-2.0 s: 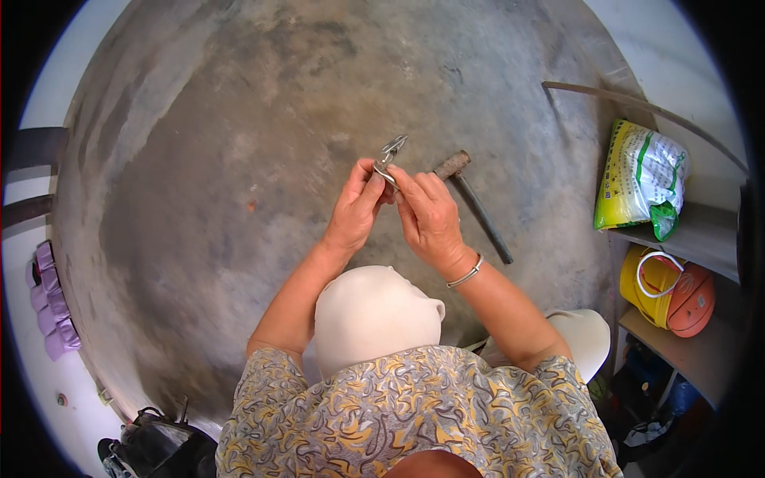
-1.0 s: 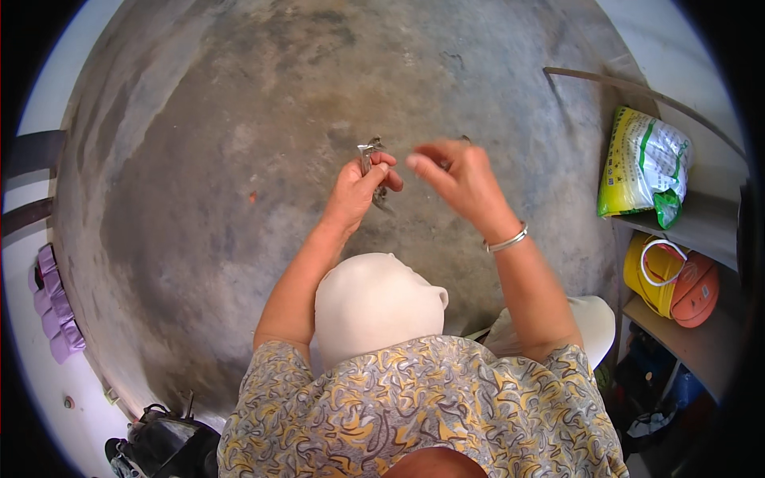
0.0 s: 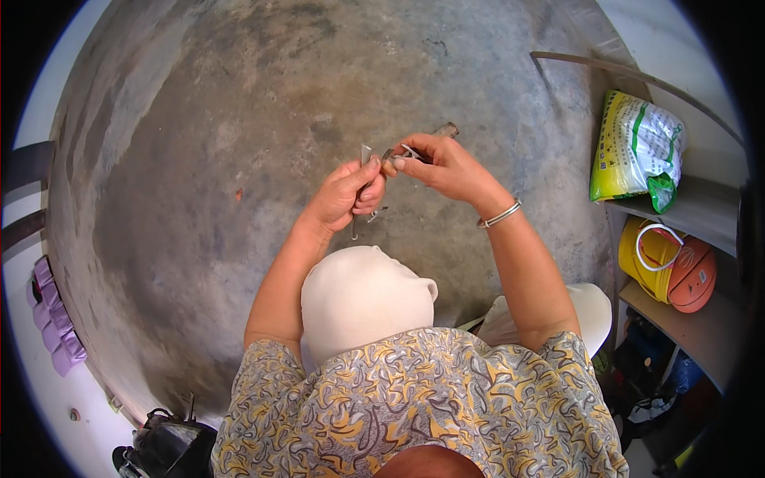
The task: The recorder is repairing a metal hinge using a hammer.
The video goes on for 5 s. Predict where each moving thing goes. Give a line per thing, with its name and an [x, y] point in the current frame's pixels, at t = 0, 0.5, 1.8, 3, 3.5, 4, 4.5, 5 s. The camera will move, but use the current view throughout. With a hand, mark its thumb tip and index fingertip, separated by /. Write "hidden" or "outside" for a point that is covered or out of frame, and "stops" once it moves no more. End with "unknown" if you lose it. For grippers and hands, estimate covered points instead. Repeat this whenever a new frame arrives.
curved metal hinge arm with clip: [382, 167] [383, 167] [380, 163] [381, 157] [383, 158] [382, 161] [393, 174] [392, 188]
left hand: [375, 156]/[385, 177] [386, 162]/[387, 174] [377, 158]/[384, 173] [383, 159]/[380, 159] [377, 152]/[386, 167] [378, 158]/[389, 166] [389, 166]/[390, 167] [399, 178]/[392, 192]
right hand: [402, 160]/[398, 158] [398, 167]/[418, 171] [403, 171]/[406, 172] [402, 168]/[418, 178] [408, 166]/[410, 165] [406, 170]/[406, 161] [402, 186]/[401, 185] [396, 201]/[399, 187]

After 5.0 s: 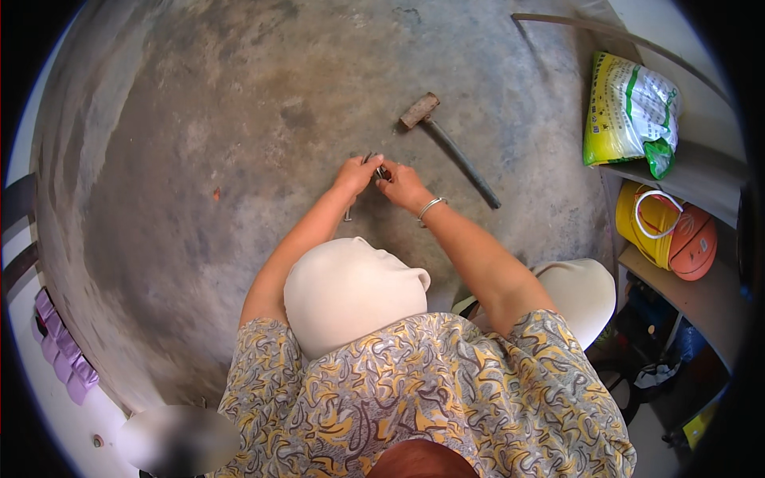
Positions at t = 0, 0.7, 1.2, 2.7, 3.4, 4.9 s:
rusty hammer with dark handle: [449, 146] [440, 158] [434, 160] [392, 156] [377, 158] [372, 161]
curved metal hinge arm with clip: [374, 166] [361, 169] [350, 172] [338, 154] [336, 146] [337, 160]
short straight metal strip: hidden hidden [312, 169] [309, 150] stops
left hand: [380, 155]/[375, 170] [357, 158]/[355, 166] [342, 196]/[330, 191] [331, 166]/[328, 162] [327, 155]/[329, 155] [333, 164]/[334, 171]
right hand: [379, 180]/[381, 165] [436, 164]/[440, 156] [423, 154]/[426, 161] [396, 165]/[407, 166] [382, 160]/[391, 156] [376, 160]/[386, 158]

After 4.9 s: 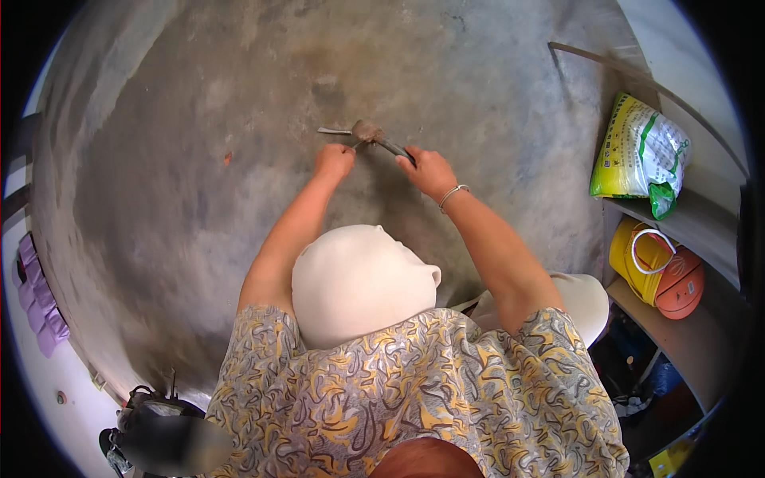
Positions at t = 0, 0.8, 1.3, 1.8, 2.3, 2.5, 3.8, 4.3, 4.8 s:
rusty hammer with dark handle: [398, 152] [434, 148] [424, 161] [425, 152] [432, 152] [420, 159] [458, 165] [454, 168] [415, 170]
curved metal hinge arm with clip: [356, 146] [381, 149] [382, 155] [379, 156] [381, 152] [383, 154] [385, 141] [378, 154] [378, 159]
left hand: [352, 149]/[351, 156] [374, 161]/[374, 154] [374, 165]/[371, 162] [373, 169]/[368, 169] [371, 165]/[367, 165] [374, 164]/[369, 165] [380, 138]/[369, 137] [372, 167]/[365, 167] [372, 168]/[366, 168]
right hand: [399, 152]/[408, 152] [435, 156]/[441, 167] [423, 166]/[431, 167] [421, 161]/[426, 160] [427, 164]/[431, 164] [417, 168]/[425, 165] [450, 169]/[449, 179] [444, 166]/[443, 176] [411, 174]/[417, 178]

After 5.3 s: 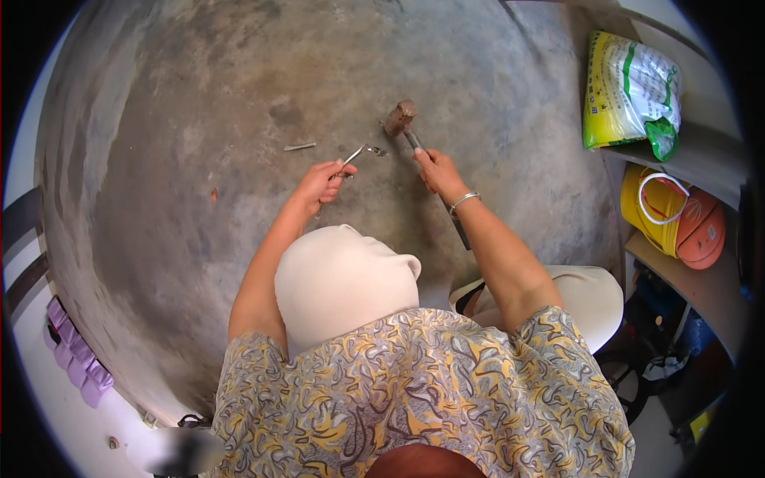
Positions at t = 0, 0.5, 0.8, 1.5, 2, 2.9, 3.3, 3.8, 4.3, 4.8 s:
rusty hammer with dark handle: [421, 154] [433, 97] stops
curved metal hinge arm with clip: [351, 159] [353, 147] [342, 133] [343, 130] [349, 124] [352, 125] [352, 131] [356, 125] [351, 124] [371, 158]
left hand: [341, 160]/[352, 174] [337, 150]/[355, 167] [323, 142]/[344, 158] [331, 147]/[347, 150] [337, 140]/[349, 147] [342, 134]/[353, 147] [341, 138]/[351, 154] [351, 139]/[359, 154] [343, 135]/[353, 150] [361, 163]/[362, 175]
right hand: [416, 151]/[418, 168] [406, 108]/[403, 90] [376, 139]/[368, 122] [366, 116]/[367, 117] [376, 115]/[386, 111] [384, 114]/[395, 114] [381, 114]/[386, 111] [379, 113]/[385, 115] [372, 110]/[380, 110] [385, 156]/[389, 146]

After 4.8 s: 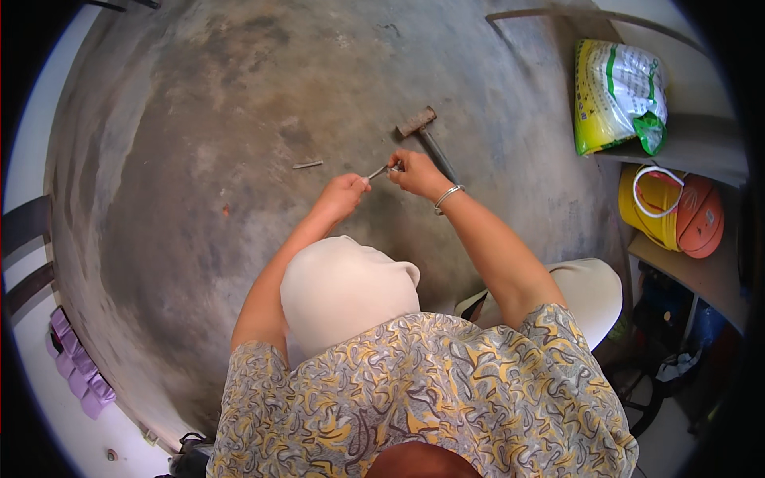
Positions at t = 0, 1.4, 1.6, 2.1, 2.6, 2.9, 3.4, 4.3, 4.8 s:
rusty hammer with dark handle: [435, 153] [431, 147] [414, 166] [392, 189] [401, 171] [395, 170] [391, 174] [403, 167] [394, 182]
curved metal hinge arm with clip: [375, 174] [359, 160] [361, 160] [353, 158] [360, 154] [359, 153] [353, 152] [352, 154] [355, 163]
left hand: [367, 179]/[367, 191] [344, 161]/[342, 160] [345, 161]/[342, 162] [342, 163]/[344, 168] [341, 159]/[345, 153] [340, 156]/[340, 160] [334, 157]/[340, 164] [342, 160]/[343, 168] [350, 169]/[353, 173]
right hand: [389, 172]/[392, 164] [431, 154]/[442, 151] [401, 160]/[406, 174] [387, 194]/[395, 196] [395, 173]/[404, 176] [389, 174]/[399, 176] [387, 178]/[398, 182] [396, 167]/[405, 176] [391, 187]/[404, 191]

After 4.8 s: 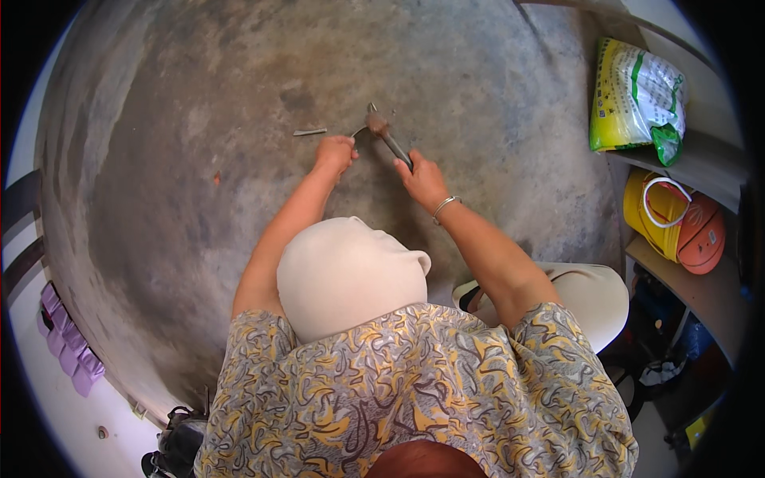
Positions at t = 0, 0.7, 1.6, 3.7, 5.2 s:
rusty hammer with dark handle: [402, 157] [416, 160] [412, 158] [445, 172] [445, 172]
curved metal hinge arm with clip: [359, 133] [361, 144] [364, 149] [343, 117] [351, 121]
left hand: [353, 139]/[355, 144] [356, 152]/[360, 156] [363, 156]/[368, 161] [331, 136]/[345, 137] [350, 131]/[360, 129]
right hand: [396, 161]/[410, 166] [407, 162]/[418, 167] [402, 157]/[413, 163] [377, 119]/[377, 106] [370, 133]/[372, 128]

